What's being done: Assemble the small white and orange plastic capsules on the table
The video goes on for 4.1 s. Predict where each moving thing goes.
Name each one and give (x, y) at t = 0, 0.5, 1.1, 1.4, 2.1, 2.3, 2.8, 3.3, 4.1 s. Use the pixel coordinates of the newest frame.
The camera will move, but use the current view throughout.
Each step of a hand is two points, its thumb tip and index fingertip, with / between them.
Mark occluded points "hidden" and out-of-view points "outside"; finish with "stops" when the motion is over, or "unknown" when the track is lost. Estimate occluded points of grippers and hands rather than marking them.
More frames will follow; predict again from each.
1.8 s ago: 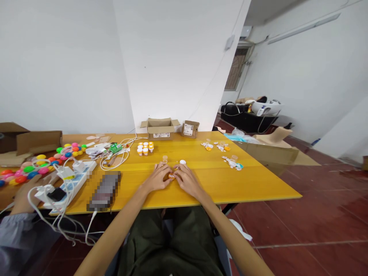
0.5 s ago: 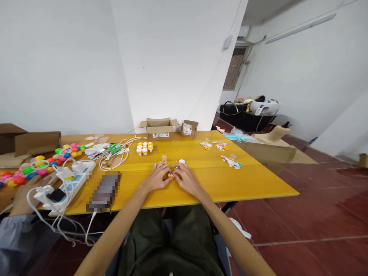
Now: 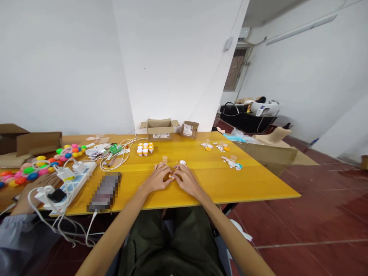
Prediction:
right hand: (174, 176)/(172, 179) (171, 176)/(171, 179) (171, 176)/(171, 179) (171, 176)/(171, 179) (171, 175)/(171, 179) (172, 175)/(171, 179) (171, 175)/(171, 179) (172, 175)/(171, 178) (181, 165)/(177, 166)

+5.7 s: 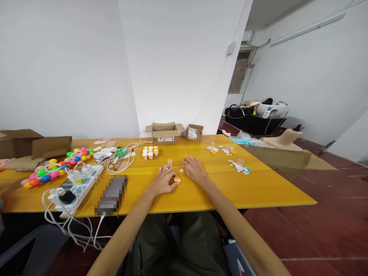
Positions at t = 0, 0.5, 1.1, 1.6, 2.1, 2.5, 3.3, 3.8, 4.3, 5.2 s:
right hand: (185, 165)/(180, 165) (181, 168)/(178, 171) (183, 170)/(179, 172) (179, 178)/(175, 180) (178, 178)/(175, 181) (178, 179)/(173, 180) (178, 182)/(173, 181) (177, 178)/(175, 180) stops

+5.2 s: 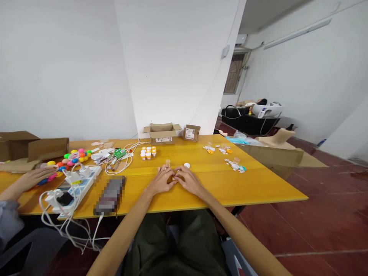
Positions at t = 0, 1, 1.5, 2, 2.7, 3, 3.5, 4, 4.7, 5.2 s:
left hand: (176, 182)/(176, 180) (174, 179)/(176, 179) (173, 179)/(176, 180) (173, 179)/(176, 178) (172, 176)/(176, 179) (172, 176)/(175, 180) (172, 176)/(174, 179) (172, 175)/(172, 179) (171, 172)/(172, 175) (159, 164)/(161, 165)
right hand: (174, 177)/(173, 180) (179, 175)/(176, 176) (175, 180)/(175, 179) (181, 176)/(177, 174) (176, 178)/(174, 178) (174, 179)/(173, 179) (176, 178)/(173, 177) (181, 173)/(178, 172) stops

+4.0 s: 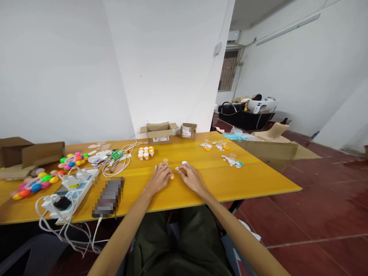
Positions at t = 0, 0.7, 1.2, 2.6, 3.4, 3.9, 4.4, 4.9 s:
white round capsule cap: (184, 163) (184, 163) (184, 163) (184, 168) (179, 169) (175, 171) (174, 173) (173, 174)
left hand: (170, 174)/(171, 178) (169, 171)/(171, 174) (157, 164)/(159, 164) (162, 169)/(166, 169) (173, 179)/(173, 177) (174, 180)/(174, 175) stops

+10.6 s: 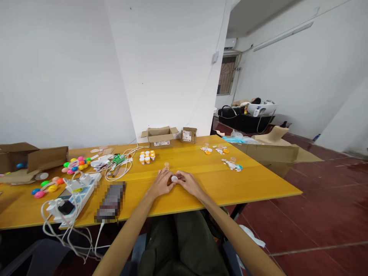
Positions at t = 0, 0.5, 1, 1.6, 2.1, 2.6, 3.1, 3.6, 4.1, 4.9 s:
small white patterned piece: hidden (178, 172) (178, 172) (178, 172) (177, 172) (179, 171) (180, 170) (176, 168) (166, 168) (166, 168)
left hand: (175, 182)/(176, 179) (175, 183)/(175, 179) (173, 184)/(175, 176) (161, 176)/(163, 173) (163, 177)/(162, 178) (162, 170)/(163, 172) (162, 169)/(161, 170) (164, 169)/(163, 169) (165, 170)/(164, 168) (168, 172)/(166, 169)
right hand: (172, 181)/(172, 179) (178, 174)/(176, 173) (177, 174)/(174, 172) (178, 172)/(174, 174) (179, 173)/(173, 173) (178, 173)/(174, 172) (178, 172)/(175, 171) (175, 170)/(172, 168) (165, 170)/(160, 169) (166, 169)/(160, 168)

